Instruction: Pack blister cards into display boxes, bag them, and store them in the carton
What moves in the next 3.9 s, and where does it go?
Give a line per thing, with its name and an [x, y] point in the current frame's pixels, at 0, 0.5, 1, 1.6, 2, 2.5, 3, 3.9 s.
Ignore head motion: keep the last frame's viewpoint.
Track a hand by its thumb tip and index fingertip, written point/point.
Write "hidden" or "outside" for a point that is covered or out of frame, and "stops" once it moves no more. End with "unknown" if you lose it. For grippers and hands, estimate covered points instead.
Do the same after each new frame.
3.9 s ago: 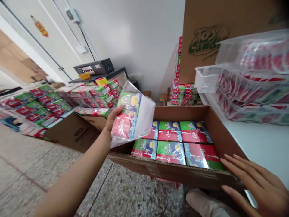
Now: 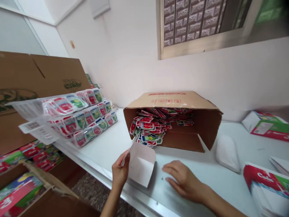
small stack of blister cards: hidden hidden [180, 143] [178, 171] [183, 176] [181, 171] [179, 172] [178, 174]
left hand: [131, 155]/[131, 153] [116, 175]/[107, 167] [187, 203]/[188, 200] [178, 171]/[177, 172] [182, 176]/[182, 177] [181, 175]/[166, 153] [179, 174]/[176, 178] [177, 175]/[172, 168]
right hand: [170, 179]/[163, 171] [147, 115]/[149, 114] [193, 144]/[190, 143] [194, 155]/[189, 151] [197, 155]/[191, 150] [188, 176]/[183, 171] [181, 142]/[181, 134] [179, 155]/[178, 163]

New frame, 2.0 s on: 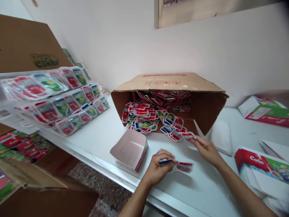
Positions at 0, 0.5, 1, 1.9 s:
small stack of blister cards: [177, 165] [175, 158] [172, 159] [172, 162]
left hand: [176, 165]/[176, 166] [175, 163]/[160, 141] [173, 163]/[169, 165] [170, 163]/[165, 156]
right hand: [192, 141]/[186, 137] [182, 164]/[177, 158] [176, 129]/[176, 121] [173, 143]/[172, 151]

